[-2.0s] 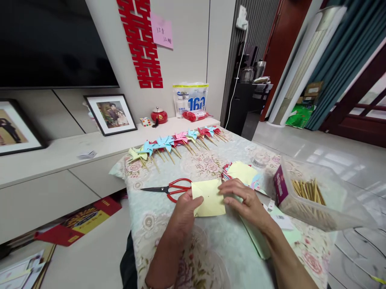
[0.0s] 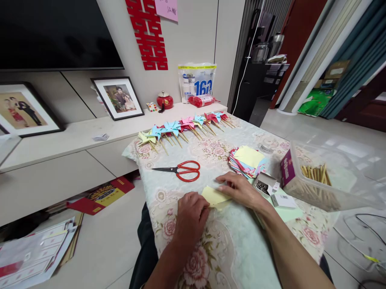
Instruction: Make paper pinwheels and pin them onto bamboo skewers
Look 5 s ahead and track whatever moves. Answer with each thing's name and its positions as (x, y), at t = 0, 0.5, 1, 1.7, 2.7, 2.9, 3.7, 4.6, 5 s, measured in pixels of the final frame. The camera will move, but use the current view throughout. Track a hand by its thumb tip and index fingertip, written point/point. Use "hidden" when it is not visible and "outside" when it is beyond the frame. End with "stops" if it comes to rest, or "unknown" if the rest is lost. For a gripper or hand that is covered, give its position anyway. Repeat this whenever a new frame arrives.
pale yellow paper square: (213, 198) (210, 200) (212, 207) (218, 218) (219, 213) stops
left hand: (206, 206)/(208, 206) (205, 207)/(207, 203) (202, 204)/(203, 193) (204, 199)/(203, 187) (213, 195)/(211, 198) (214, 197)/(211, 199) (216, 198)/(213, 202) (207, 197)/(207, 193) (202, 200)/(209, 191)
right hand: (218, 188)/(215, 183) (218, 212)/(213, 204) (215, 196)/(212, 183) (216, 200)/(210, 185) (214, 197)/(214, 192) (213, 199)/(218, 197) (214, 195)/(217, 195) (216, 191)/(211, 182) (221, 193)/(212, 187)

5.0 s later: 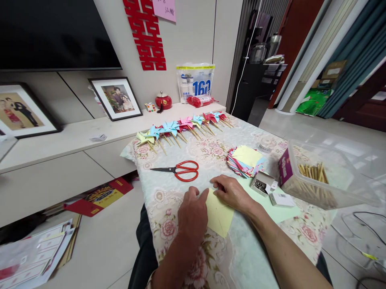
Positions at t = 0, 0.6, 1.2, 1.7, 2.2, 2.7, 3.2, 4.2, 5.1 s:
pale yellow paper square: (218, 212) (218, 213) (217, 211) (216, 203) (216, 201) (214, 202) (212, 203) stops
left hand: (200, 200)/(208, 191) (195, 215)/(204, 197) (215, 231)/(223, 219) (202, 212)/(210, 200) (199, 202)/(203, 191) (202, 205)/(208, 196) (221, 231)/(220, 212) stops
right hand: (219, 192)/(211, 186) (216, 187)/(209, 182) (217, 186)/(211, 184) (215, 185)/(210, 185) (216, 189)/(211, 186) (218, 197)/(212, 189) (219, 198)/(212, 188) (212, 194)/(211, 184) (206, 191)/(211, 173)

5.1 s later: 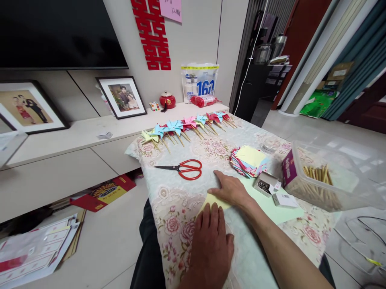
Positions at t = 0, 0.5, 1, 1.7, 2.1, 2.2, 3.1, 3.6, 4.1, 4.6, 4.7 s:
pale yellow paper square: (213, 201) (212, 199) (214, 200) (214, 202) (216, 204) (218, 205) (218, 220) (219, 227) (221, 232) stops
left hand: (226, 229)/(222, 209) (232, 234)/(222, 208) (230, 233)/(223, 209) (219, 237)/(213, 213) (218, 236)/(213, 213) (216, 237)/(213, 214) (218, 223)/(212, 212) (217, 226)/(199, 198) (217, 224)/(205, 203) stops
right hand: (209, 189)/(215, 172) (211, 184)/(217, 172) (236, 222)/(220, 208) (235, 214)/(222, 203) (230, 206)/(226, 191) (232, 209)/(228, 192) (227, 230)/(226, 207) (223, 217)/(223, 200) (223, 217)/(222, 203) stops

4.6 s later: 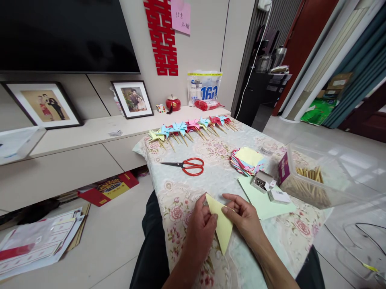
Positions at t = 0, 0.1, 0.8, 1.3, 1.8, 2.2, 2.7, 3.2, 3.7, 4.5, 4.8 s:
pale yellow paper square: (221, 222) (221, 221) (222, 221) (212, 214) (211, 218) (211, 213) (212, 208) (212, 209) (213, 211) stops
left hand: (218, 213)/(208, 195) (219, 214)/(207, 194) (216, 214)/(217, 204) (208, 209)/(208, 204) (209, 212)/(210, 208) (205, 209)/(209, 208) (216, 223)/(215, 211) (213, 214)/(214, 211) (213, 214)/(199, 194) (213, 212)/(206, 205) (213, 213)/(207, 207)
right hand: (222, 206)/(222, 198) (222, 206)/(222, 198) (222, 206)/(222, 197) (231, 206)/(226, 195) (223, 217)/(216, 216) (223, 215)/(219, 215) (225, 210)/(223, 215) (224, 212)/(223, 213) (224, 211)/(223, 202) (222, 213)/(224, 220) (223, 212)/(224, 219)

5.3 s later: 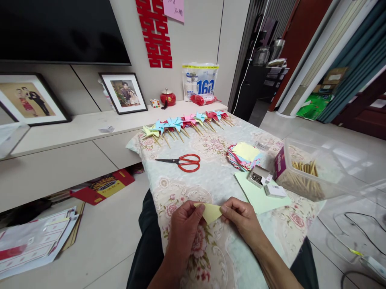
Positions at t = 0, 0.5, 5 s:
pale yellow paper square: (210, 212) (210, 211) (194, 225)
left hand: (205, 203)/(205, 212) (209, 208)/(204, 204) (193, 227)/(194, 226)

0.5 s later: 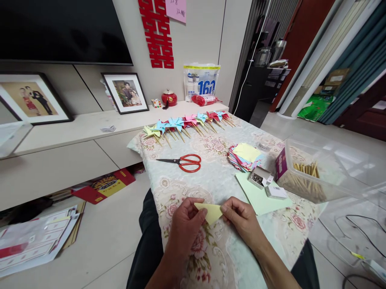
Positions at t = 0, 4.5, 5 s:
pale yellow paper square: (210, 212) (195, 226) (194, 225)
left hand: (209, 209)/(205, 205) (194, 228)/(194, 227) (192, 225)/(192, 225)

